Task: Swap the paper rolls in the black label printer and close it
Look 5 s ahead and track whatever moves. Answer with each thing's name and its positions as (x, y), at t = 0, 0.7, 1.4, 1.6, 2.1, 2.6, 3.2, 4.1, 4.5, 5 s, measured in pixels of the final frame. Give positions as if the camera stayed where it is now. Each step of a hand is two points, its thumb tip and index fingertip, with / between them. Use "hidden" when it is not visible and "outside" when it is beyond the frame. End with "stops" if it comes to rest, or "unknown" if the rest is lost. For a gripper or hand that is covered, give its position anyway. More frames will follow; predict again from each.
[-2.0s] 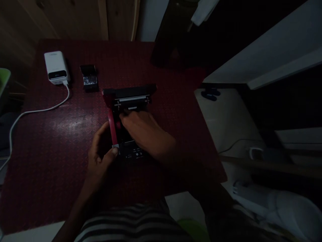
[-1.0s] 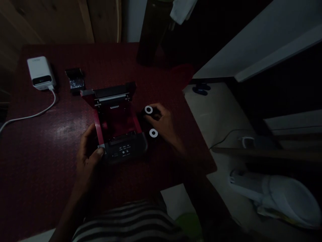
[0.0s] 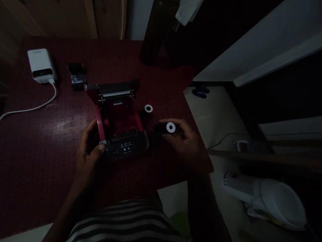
black and red label printer: (119, 123) (120, 123) (120, 122) (121, 121) (119, 122) (121, 127) (120, 127) (121, 130) (123, 127) (120, 123)
black paper roll with white end: (168, 129) (117, 122) stops
left hand: (106, 140)/(100, 118) (104, 141)/(99, 121) (104, 141)/(98, 121) (94, 133)/(95, 119) (75, 81)/(92, 91) (92, 100)/(94, 96) (107, 128)/(100, 118) (106, 140)/(100, 121) (107, 138)/(99, 121) (105, 140)/(100, 121)
right hand: (161, 133)/(163, 123) (122, 121)/(112, 125) (122, 128)/(107, 132) (120, 133)/(115, 139) (123, 129)/(114, 130) (130, 133)/(122, 136) (130, 140)/(125, 140) (147, 143)/(144, 133) (148, 141)/(143, 134) (137, 123)/(126, 121)

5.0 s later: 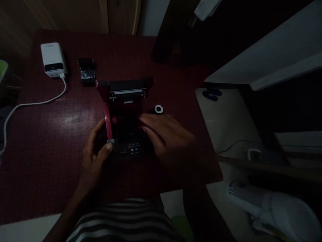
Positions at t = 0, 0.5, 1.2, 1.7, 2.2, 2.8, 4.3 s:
black paper roll with white end: (158, 110) (158, 110) (158, 110) (158, 110) (158, 112) (131, 122) hidden
black paper roll with white end: (128, 125) (124, 119) (171, 145) (158, 138) stops
left hand: (113, 139)/(108, 118) (117, 143)/(108, 119) (116, 144)/(105, 118) (116, 144)/(107, 119) (115, 144)/(105, 119) (116, 144)/(107, 119) (91, 84)/(105, 91)
right hand: (147, 124)/(135, 120) (128, 120)/(119, 120) (168, 147)/(167, 136) (164, 147)/(162, 130) (154, 116)/(153, 107) (137, 126)/(122, 121) (142, 135)/(131, 138)

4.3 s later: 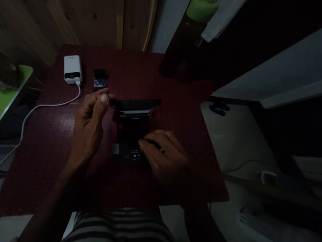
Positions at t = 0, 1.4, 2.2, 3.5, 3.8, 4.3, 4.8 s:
black paper roll with white end: hidden hidden (135, 133) (132, 126) (197, 118) (166, 122) (166, 121)
left hand: (107, 92)/(116, 99) (117, 143)/(113, 124) (118, 142)/(115, 124) (117, 143)/(114, 124) stops
right hand: (146, 142)/(135, 144) (153, 155)/(162, 138) (158, 151)/(161, 136) (136, 129)/(126, 125) (184, 121)/(195, 109) (161, 125)/(165, 117) (158, 151)/(154, 142)

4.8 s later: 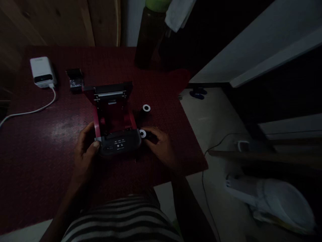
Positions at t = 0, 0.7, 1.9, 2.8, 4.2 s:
black paper roll with white end: (143, 135) (111, 121) (113, 123) stops
left hand: (98, 138)/(96, 123) (100, 139)/(97, 123) (76, 85)/(87, 92) (103, 127)/(97, 114) (102, 137)/(98, 122)
right hand: (144, 140)/(138, 133) (117, 120)/(112, 125) (118, 134)/(117, 139) (121, 138)/(119, 139) (131, 145)/(136, 132)

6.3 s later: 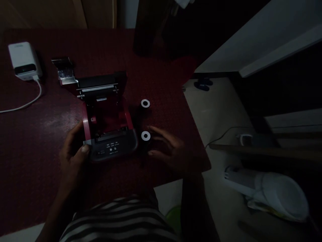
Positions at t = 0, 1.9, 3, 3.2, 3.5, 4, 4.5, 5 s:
black and red label printer: (107, 120) (108, 119) (107, 128) (107, 128) (107, 126) (108, 126) (109, 126) (111, 126)
black paper roll with white end: (144, 106) (107, 122) hidden hidden hidden hidden hidden (112, 131)
left hand: (91, 141)/(88, 124) (90, 142)/(88, 122) (86, 119)/(75, 110) (93, 129)/(86, 113) (95, 130)/(87, 112) (92, 141)/(85, 120) (91, 142)/(84, 120) (92, 139)/(88, 119)
right hand: (148, 150)/(148, 127) (109, 120)/(95, 126) (121, 139)/(112, 140) (119, 141)/(110, 140) (118, 140)/(110, 139) (136, 144)/(138, 124) (129, 151)/(136, 131) (129, 149)/(140, 129)

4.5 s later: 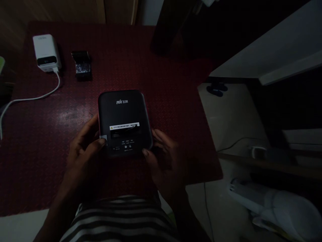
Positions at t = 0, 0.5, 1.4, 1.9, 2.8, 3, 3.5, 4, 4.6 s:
black and red label printer: (125, 123) (126, 123) (125, 115) (126, 116) (123, 117) (123, 117) (124, 116) stops
black paper roll with white end: hidden (126, 128) (123, 117) (130, 117) (161, 112) stops
black paper roll with white end: (157, 138) (157, 138) (157, 138) (157, 138) (157, 138) (157, 138) (177, 133) (122, 117) hidden
right hand: (143, 150)/(153, 131) (144, 149)/(157, 129) (123, 117)/(116, 118) (130, 119)/(122, 114) (163, 125)/(167, 115) (164, 143)/(164, 133) (169, 139)/(165, 126) (124, 116)/(119, 119) unknown

